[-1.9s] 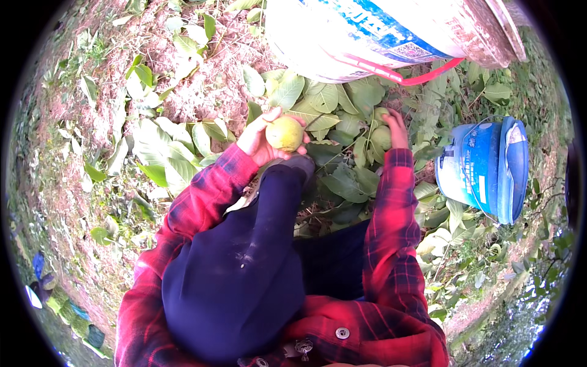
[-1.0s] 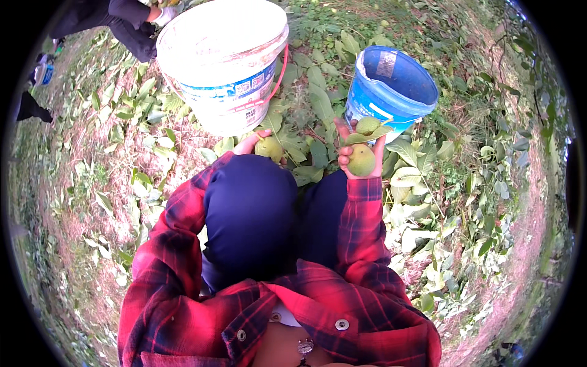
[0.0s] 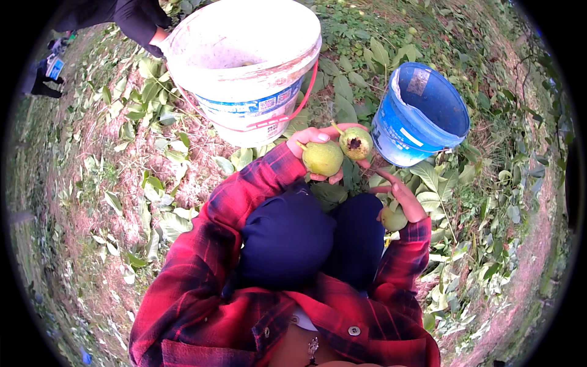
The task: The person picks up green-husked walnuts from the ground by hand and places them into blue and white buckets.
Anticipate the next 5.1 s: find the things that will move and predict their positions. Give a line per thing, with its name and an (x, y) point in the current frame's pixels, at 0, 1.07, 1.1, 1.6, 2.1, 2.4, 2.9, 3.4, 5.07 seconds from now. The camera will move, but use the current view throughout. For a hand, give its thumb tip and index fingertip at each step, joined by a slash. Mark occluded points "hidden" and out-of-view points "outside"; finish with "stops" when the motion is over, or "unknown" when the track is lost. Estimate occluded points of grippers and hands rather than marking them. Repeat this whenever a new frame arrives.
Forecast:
blue plastic bucket: (420, 115) (420, 115) (420, 115) (420, 115) (420, 115) (420, 115) (420, 115) (418, 116) (394, 158)
pair of green walnuts: hidden hidden hidden hidden hidden hidden (445, 91) hidden (380, 168)
left hand: (325, 134)/(365, 131) (350, 133)/(355, 126) (336, 141)/(342, 134) (293, 176)/(295, 171) (292, 170)/(292, 163) (278, 192)/(275, 191) (306, 141)/(308, 138) (297, 171)/(301, 162) (370, 161)/(377, 159)
right hand: (400, 182)/(381, 173) (411, 148)/(406, 144) (394, 150)/(388, 147) (330, 171)/(326, 160) (299, 103)/(307, 99) (298, 97)/(308, 89) (459, 79)/(449, 72) (410, 134)/(420, 128) (348, 216)/(356, 209)

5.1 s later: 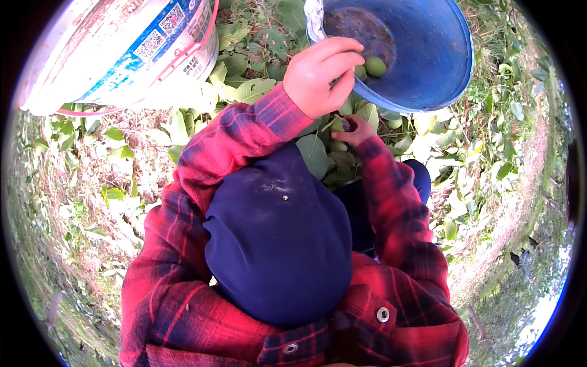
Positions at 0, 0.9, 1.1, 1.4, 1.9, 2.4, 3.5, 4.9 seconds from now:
blue plastic bucket: (393, 50) (393, 50) (393, 50) (393, 50) (393, 50) (393, 51) (340, 24) (325, 4)
pair of green walnuts: (339, 147) (339, 147) (339, 147) (339, 147) (334, 149) (415, 159) hidden hidden
right hand: (336, 136)/(342, 124) (344, 149)/(365, 127) (339, 154)/(362, 129) (349, 130)/(363, 126) (329, 153)/(340, 138) (408, 161)/(403, 122) (438, 175)/(426, 158) (375, 196)/(399, 180)

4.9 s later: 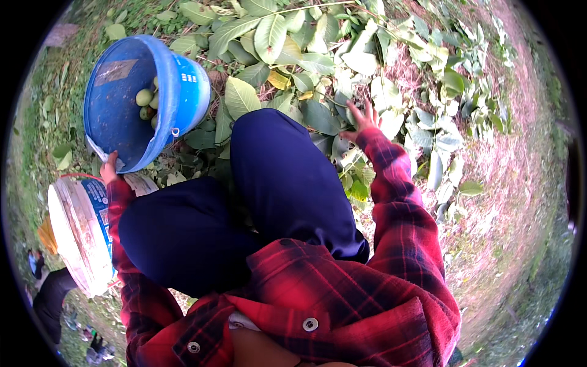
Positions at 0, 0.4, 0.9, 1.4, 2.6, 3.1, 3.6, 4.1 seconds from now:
blue plastic bucket: (145, 103) (135, 106) hidden hidden hidden hidden (143, 104) (138, 35)
leafy walnut twig: (344, 124) (372, 176) (380, 178) (381, 155) (368, 279) hidden hidden hidden
left hand: (114, 152)/(115, 151) (104, 163)/(103, 155) unknown
right hand: (342, 138)/(344, 105) (404, 204)/(407, 199) (392, 194)/(405, 185) (380, 173)/(392, 164) (350, 273)/(350, 269) (422, 131)/(444, 130) (386, 213)/(387, 207) (417, 161)/(420, 146)

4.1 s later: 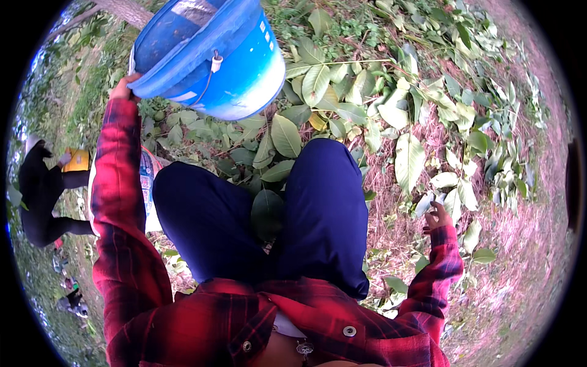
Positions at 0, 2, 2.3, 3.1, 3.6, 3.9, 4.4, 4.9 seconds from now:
blue plastic bucket: (209, 57) (189, 53) (187, 59) (188, 56) (190, 52) (186, 64) (117, 95) (131, 99)
large leafy walnut branch: (316, 84) (297, 66) (324, 77) (381, 108) hidden hidden hidden hidden
left hand: (136, 74)/(138, 74) (167, 64)/(168, 71) (163, 81)/(161, 86) (156, 75)/(154, 82) (165, 68)/(163, 74) (159, 93)/(160, 95) (110, 115)/(112, 118) (121, 118)/(122, 123)
right hand: (427, 215)/(433, 201) (323, 73)/(325, 38) (321, 84)/(314, 80) (389, 97)/(387, 81) (370, 66)/(373, 63) (248, 19)/(246, 15) (263, 25)/(264, 24) outside

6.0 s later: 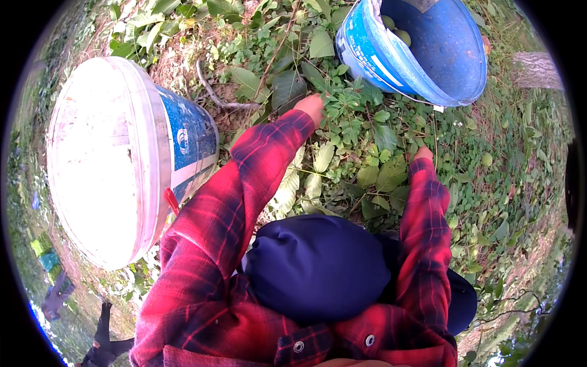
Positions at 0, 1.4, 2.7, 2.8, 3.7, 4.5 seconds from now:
blue plastic bucket: (413, 48) (413, 48) (413, 48) (413, 48) (404, 59) (416, 64)
left hand: (325, 109)/(326, 96) (391, 172)/(397, 183) (443, 54)/(443, 43) (434, 60)/(424, 54) (428, 70)/(409, 74) (424, 79)/(406, 83)
right hand: (409, 152)/(420, 142) (372, 223)/(360, 203) (451, 163)/(449, 158) (441, 154)/(440, 148) (419, 184)/(421, 179) (411, 179)/(415, 173)

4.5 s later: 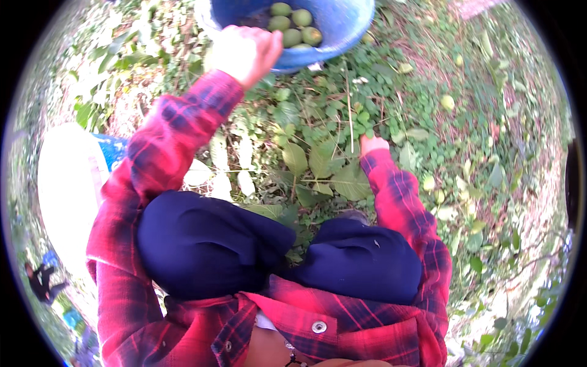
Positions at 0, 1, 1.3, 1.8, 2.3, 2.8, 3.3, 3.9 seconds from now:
blue plastic bucket: (289, 29) (300, 22) (296, 11) (447, 19) (469, 51) (452, 29) stops
green walnut: hidden hidden hidden hidden hidden (344, 19) outside hidden
green walnut: hidden hidden hidden hidden hidden (360, 25) (442, 14) hidden
left hand: (280, 38)/(263, 51) (269, 40)/(260, 39) (253, 35)/(251, 41) outside (409, 12)/(404, 11) (345, 26)/(346, 14) outside (309, 4)/outside
right hand: (361, 150)/(364, 142) (427, 40)/(420, 18) (355, 34)/(369, 25) (493, 69)/(489, 66) (487, 90)/(475, 91) (362, 29)/(367, 24) (428, 9)/(450, 15) (325, 2)/outside

